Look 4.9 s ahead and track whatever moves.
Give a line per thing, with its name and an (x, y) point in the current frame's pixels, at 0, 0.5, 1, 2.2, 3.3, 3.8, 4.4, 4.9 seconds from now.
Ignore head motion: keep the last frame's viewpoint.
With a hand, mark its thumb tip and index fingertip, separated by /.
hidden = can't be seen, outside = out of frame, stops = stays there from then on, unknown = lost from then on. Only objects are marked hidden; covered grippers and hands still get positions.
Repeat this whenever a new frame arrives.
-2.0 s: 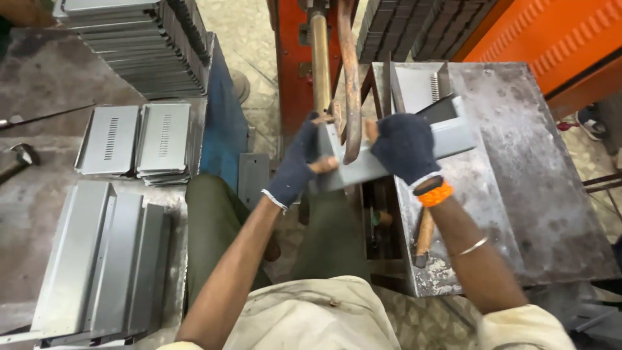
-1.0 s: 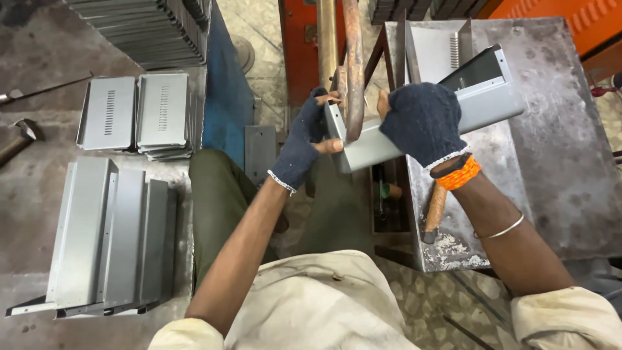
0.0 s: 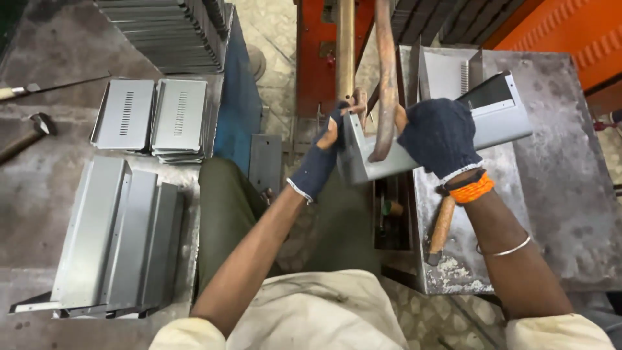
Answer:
gray metal enclosure with vented end: (435, 132) (402, 207) (408, 199) (391, 200) (315, 106) (305, 112) stops
ball-peen hammer with wooden handle: (443, 224) hidden hidden (445, 252) (461, 230) stops
left hand: (335, 122)/(361, 113) (279, 153)/(296, 155) (345, 181)/(339, 201) (347, 185)/(342, 213) (348, 100)/(337, 96) (341, 94)/(322, 102) (340, 99)/(327, 101) (336, 102)/(328, 97)
right hand: (398, 118)/(411, 126) (407, 171)/(410, 205) (459, 207)/(462, 201) (432, 239)/(457, 234) (389, 151)/(401, 107) (378, 160)/(392, 115) (374, 166)/(391, 125) (370, 165)/(392, 125)

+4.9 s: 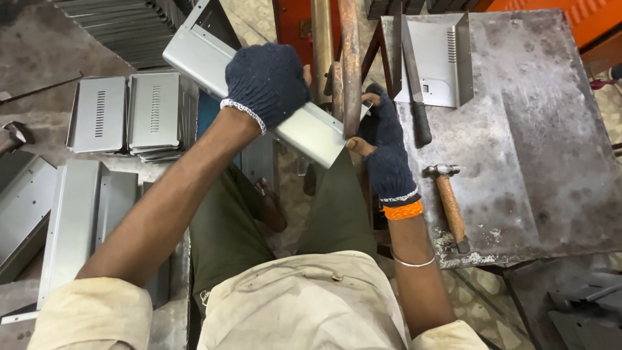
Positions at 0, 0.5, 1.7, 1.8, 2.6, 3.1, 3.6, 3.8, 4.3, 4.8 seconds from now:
gray metal enclosure with vented end: (266, 93) (266, 97) (273, 88) (272, 96) (552, 174) (580, 198) (580, 198) hidden hidden hidden
gray folded metal chassis with holes: (70, 229) (70, 229) (70, 229) (70, 229) (70, 229) (70, 229) (77, 225) (65, 210) (132, 85) (222, 51)
left hand: (300, 80)/(292, 76) (301, 85)/(290, 83) (305, 79)/(295, 77) (302, 83)/(292, 80) (474, 237)/(489, 220) (369, 174)/(364, 179) (116, 228)/(32, 234) (93, 223)/(19, 218) (34, 113)/outside (177, 109)/(173, 103)
right hand: (340, 145)/(360, 100) (345, 147)/(355, 103) (378, 109)/(361, 95) (384, 110)/(361, 98) (616, 180)/(590, 200) (462, 172)/(484, 169) (225, 175)/(225, 166) (174, 180)/(170, 165) (175, 151)/(183, 95) (215, 119)/(248, 92)

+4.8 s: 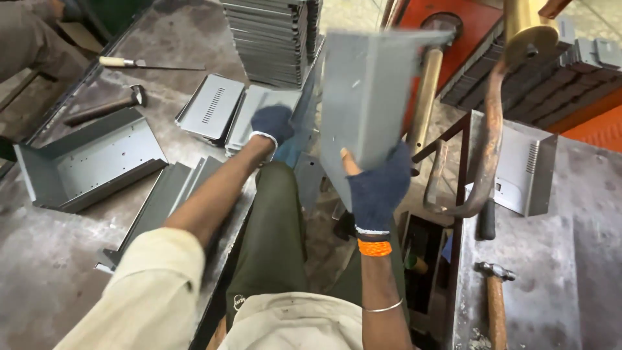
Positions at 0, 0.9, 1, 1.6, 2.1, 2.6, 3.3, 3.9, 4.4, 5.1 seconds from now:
gray folded metal chassis with holes: (369, 107) (562, 237) (555, 236) (514, 225) (534, 227) (564, 201) (552, 193) (547, 187) (537, 182) (539, 175)
small gray vented end panel: (262, 115) (354, 180) (360, 183) (396, 207) (403, 209) (430, 176) (428, 166) (423, 163) (419, 163) (419, 167)
left hand: (283, 129)/(281, 123) (354, 189)/(373, 195) (347, 188)/(369, 197) (398, 193)/(399, 211) (421, 251)/(396, 188) (440, 239)/(415, 159) (439, 236)/(416, 155) (440, 233)/(408, 152) (442, 228)/(402, 151) (438, 229)/(408, 152)
right hand: (346, 157)/(385, 147) (528, 245)/(520, 240) (512, 244)/(503, 236) (453, 264)/(448, 247) (462, 261)/(460, 244) (494, 222)/(492, 210) (496, 211)/(485, 201) (492, 205)/(484, 195) (491, 196)/(486, 195) (482, 208)/(481, 200)

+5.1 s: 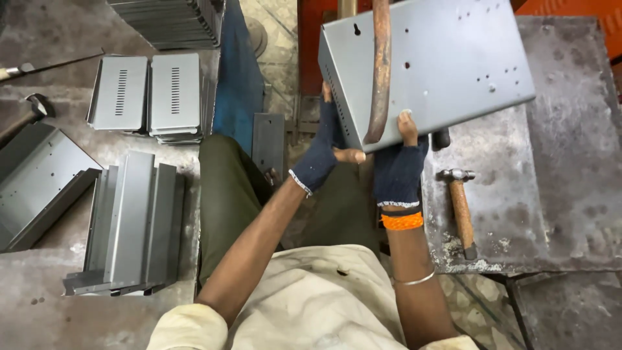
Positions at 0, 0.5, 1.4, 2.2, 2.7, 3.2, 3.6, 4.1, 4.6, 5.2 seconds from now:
gray folded metal chassis with holes: (428, 68) (435, 101) (402, 59) (423, 94) (431, 89) (433, 85) (429, 81) (437, 72) (426, 69) (394, 57)
small gray vented end panel: (336, 95) (343, 133) (325, 111) (388, 174) (396, 167) (395, 166) (394, 167) (420, 160) (402, 160) (362, 145)
left hand: (368, 156)/(322, 81) (334, 123)/(328, 100) (305, 55)/(308, 49) (334, 133)/(355, 108) (345, 123)/(362, 116) (346, 119)/(361, 106) (341, 118)/(357, 112) (386, 146)/(367, 100) (371, 149)/(346, 93) (327, 131)/(312, 85)
right hand: (405, 121)/(405, 113) (411, 149)/(411, 137) (400, 115)/(398, 104) (463, 131)/(453, 125) (468, 131)/(451, 132) (472, 133)/(458, 130) (455, 135)/(454, 123) (491, 101)/(477, 107) (472, 112)/(457, 113) (430, 101)/(418, 96)

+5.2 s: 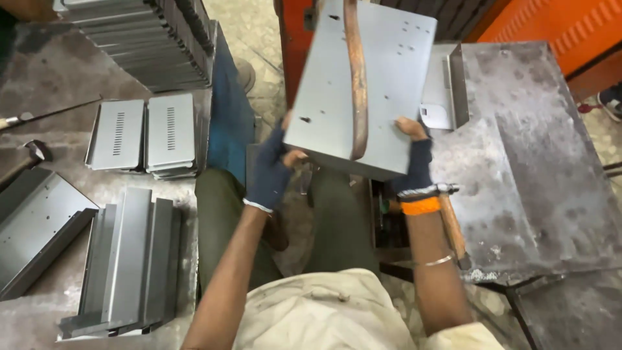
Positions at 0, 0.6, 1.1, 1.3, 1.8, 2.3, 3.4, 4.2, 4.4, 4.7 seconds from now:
gray folded metal chassis with holes: (363, 87) (329, 85) (384, 123) (377, 134) (339, 168) (338, 168) (344, 151) (381, 155) (391, 150) (416, 138)
small gray vented end panel: (345, 166) (309, 160) (344, 177) (324, 177) (308, 197) (307, 204) (312, 183) (320, 152) (325, 151) (337, 142)
ball-peen hammer with wooden handle: (452, 226) (452, 226) (452, 226) (452, 226) (442, 223) (379, 254) (434, 220) stops
left hand: (311, 156)/(294, 117) (277, 145)/(262, 117) (341, 161)/(306, 122) (322, 149)/(317, 139) (328, 161)/(301, 155) (327, 163)/(296, 164) (334, 168)/(287, 144) (332, 136)/(312, 113) (332, 138)/(322, 110) (352, 151)/(343, 98)
right hand: (402, 122)/(391, 118) (373, 129)/(362, 124) (417, 147)/(406, 134) (400, 157)/(386, 150) (431, 206)/(444, 205) (349, 220)/(356, 203) (423, 208)/(436, 187) (374, 120)/(383, 146) (377, 118)/(387, 140) (388, 114)/(404, 136)

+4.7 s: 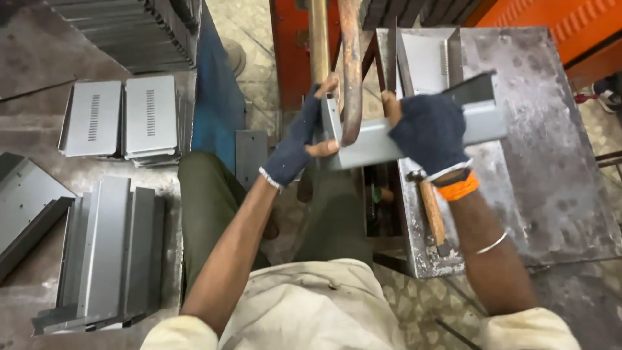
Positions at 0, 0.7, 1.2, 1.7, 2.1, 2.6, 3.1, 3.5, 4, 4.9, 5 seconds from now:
gray folded metal chassis with holes: (413, 128) (420, 135) (418, 133) (413, 128) (412, 108) (409, 121) (332, 211) (355, 201) (274, 117) (268, 101) (270, 107)
small gray vented end panel: (328, 131) (331, 143) (331, 142) (325, 137) (324, 123) (325, 144) (328, 193) (359, 187) (354, 158) (348, 143) (349, 149)
left hand: (344, 142)/(336, 82) (342, 150)/(339, 98) (339, 150)/(334, 98) (338, 135)/(324, 87) (340, 130)/(321, 84) (266, 107)/(313, 105) (246, 161)/(272, 156) (283, 165)/(293, 173) (319, 106)/(305, 110) (306, 93)/(303, 83) (304, 100)/(303, 93)
right hand: (385, 102)/(400, 127) (387, 105)/(406, 135) (386, 110)/(407, 134) (390, 103)/(402, 113) (382, 91)/(399, 103) (379, 107)/(392, 113) (401, 167)/(392, 198) (441, 184)/(417, 170) (345, 176)/(362, 120) (340, 153)/(356, 114) (342, 157)/(356, 117)

